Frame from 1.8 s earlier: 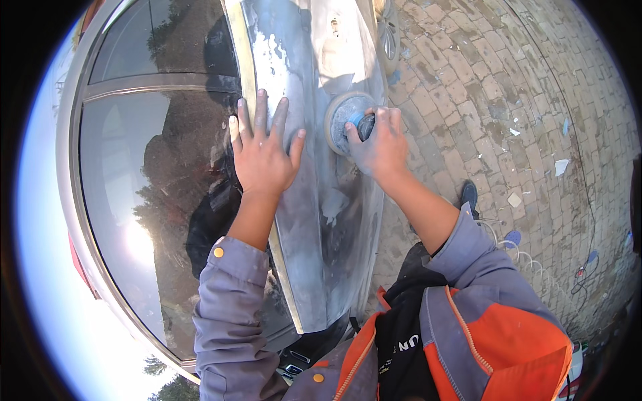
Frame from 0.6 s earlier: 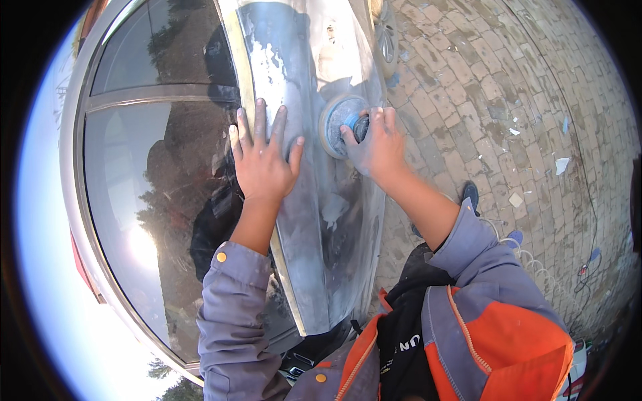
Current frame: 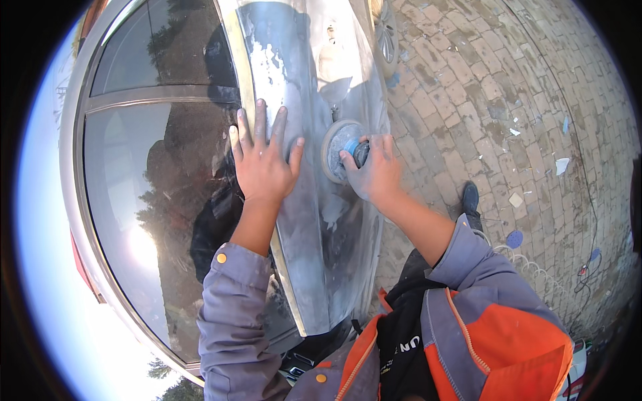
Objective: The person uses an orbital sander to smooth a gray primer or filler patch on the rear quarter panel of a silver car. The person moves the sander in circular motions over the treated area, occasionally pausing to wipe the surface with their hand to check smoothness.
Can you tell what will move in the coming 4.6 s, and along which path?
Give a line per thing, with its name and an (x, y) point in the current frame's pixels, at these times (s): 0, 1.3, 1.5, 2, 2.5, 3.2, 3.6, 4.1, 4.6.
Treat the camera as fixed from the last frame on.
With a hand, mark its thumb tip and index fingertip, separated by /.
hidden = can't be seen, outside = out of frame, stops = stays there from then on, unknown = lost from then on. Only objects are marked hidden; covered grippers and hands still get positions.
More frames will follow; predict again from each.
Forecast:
blue and gray orbital sander: (348, 151) (347, 120) (343, 131) (345, 135) (353, 144) (356, 167) (350, 166) (345, 168) (347, 156)
right hand: (347, 156)/(364, 141) (341, 121)/(366, 107) (340, 133)/(362, 118) (342, 138)/(365, 124) (348, 145)/(372, 134) (351, 175)/(369, 161) (344, 176)/(362, 158) (339, 179)/(358, 160) (343, 165)/(364, 147)

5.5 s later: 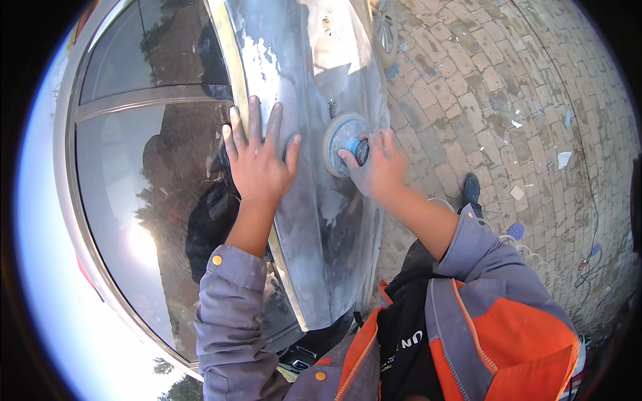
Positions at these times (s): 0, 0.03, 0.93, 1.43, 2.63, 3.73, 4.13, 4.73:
blue and gray orbital sander: (349, 145) (346, 149) (352, 161) (350, 174) (359, 176) (355, 172) (345, 152) (353, 125)
right hand: (347, 150)/(369, 136) (343, 154)/(364, 139) (344, 173)/(363, 160) (343, 184)/(362, 169) (352, 186)/(371, 173) (349, 178)/(368, 164) (341, 159)/(362, 144) (344, 131)/(368, 118)

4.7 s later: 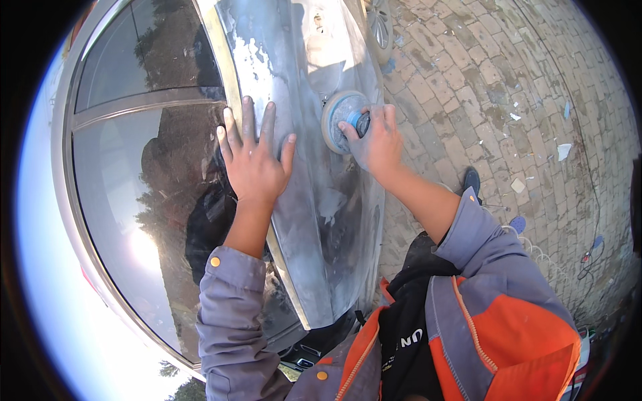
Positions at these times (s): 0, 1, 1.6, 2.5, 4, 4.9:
blue and gray orbital sander: (349, 121) (337, 106) (338, 118) (349, 149) (347, 144) (345, 144)
right hand: (340, 128)/(364, 114) (330, 114)/(354, 97) (330, 127)/(354, 110) (341, 157)/(363, 142) (341, 153)/(361, 136) (340, 151)/(362, 134)

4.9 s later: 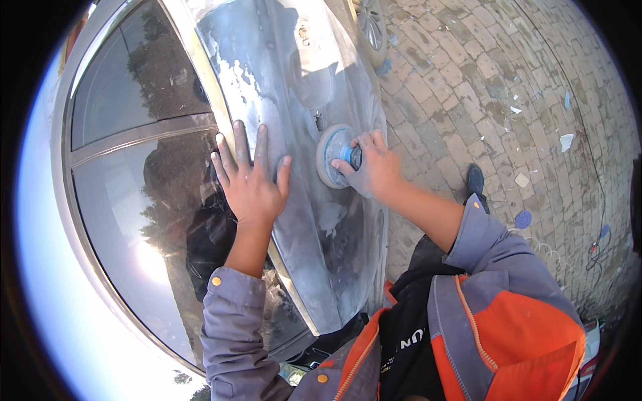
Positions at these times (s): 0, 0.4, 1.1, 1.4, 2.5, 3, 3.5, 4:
blue and gray orbital sander: (342, 155) (341, 159) (337, 158) (332, 172) (334, 170) (340, 153) (331, 127) (336, 155)
right hand: (337, 163)/(358, 144) (336, 172)/(355, 152) (333, 169)/(353, 151) (329, 175)/(350, 156) (330, 177)/(352, 160) (331, 162)/(353, 148) (323, 130)/(348, 113) (332, 158)/(353, 142)

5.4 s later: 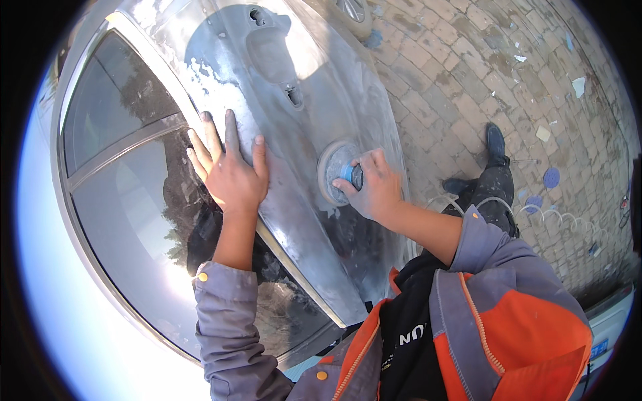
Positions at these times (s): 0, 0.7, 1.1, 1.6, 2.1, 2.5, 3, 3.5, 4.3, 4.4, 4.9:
blue and gray orbital sander: (342, 173) (336, 179) (337, 183) (344, 188) (338, 169) (349, 170) (323, 140) (328, 145) (369, 150) (370, 144) (345, 167)
right hand: (336, 186)/(354, 167) (332, 193)/(347, 172) (333, 199)/(347, 177) (340, 207)/(350, 184) (345, 196)/(343, 176) (354, 197)/(351, 182) (335, 169)/(333, 146) (341, 171)/(338, 149) (364, 163)/(377, 142) (363, 156)/(378, 136) (344, 186)/(357, 162)

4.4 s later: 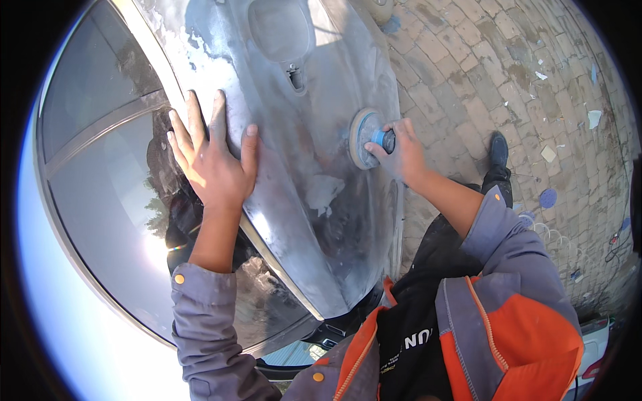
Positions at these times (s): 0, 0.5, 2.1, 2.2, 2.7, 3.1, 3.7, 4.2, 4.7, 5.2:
blue and gray orbital sander: (373, 138) (344, 161) (498, 169) (500, 167) (503, 164) (501, 165) (504, 165) (411, 164) (330, 170) (325, 149)
left hand: (252, 125)/(221, 92) (250, 124)/(218, 89) (364, 197)/(346, 169) (365, 206)/(346, 179) (361, 165)/(339, 130) (363, 201)/(340, 174) (350, 155)/(314, 129) (296, 196)/(262, 159) (256, 150)/(232, 107) (254, 151)/(235, 106)
right hand: (364, 150)/(383, 130) (339, 181)/(357, 157) (496, 166)/(504, 159) (498, 164)/(506, 158) (503, 163)/(512, 157) (501, 165)/(510, 157) (504, 165)/(515, 156) (416, 176)/(421, 149) (338, 188)/(341, 170) (334, 169)/(336, 150)

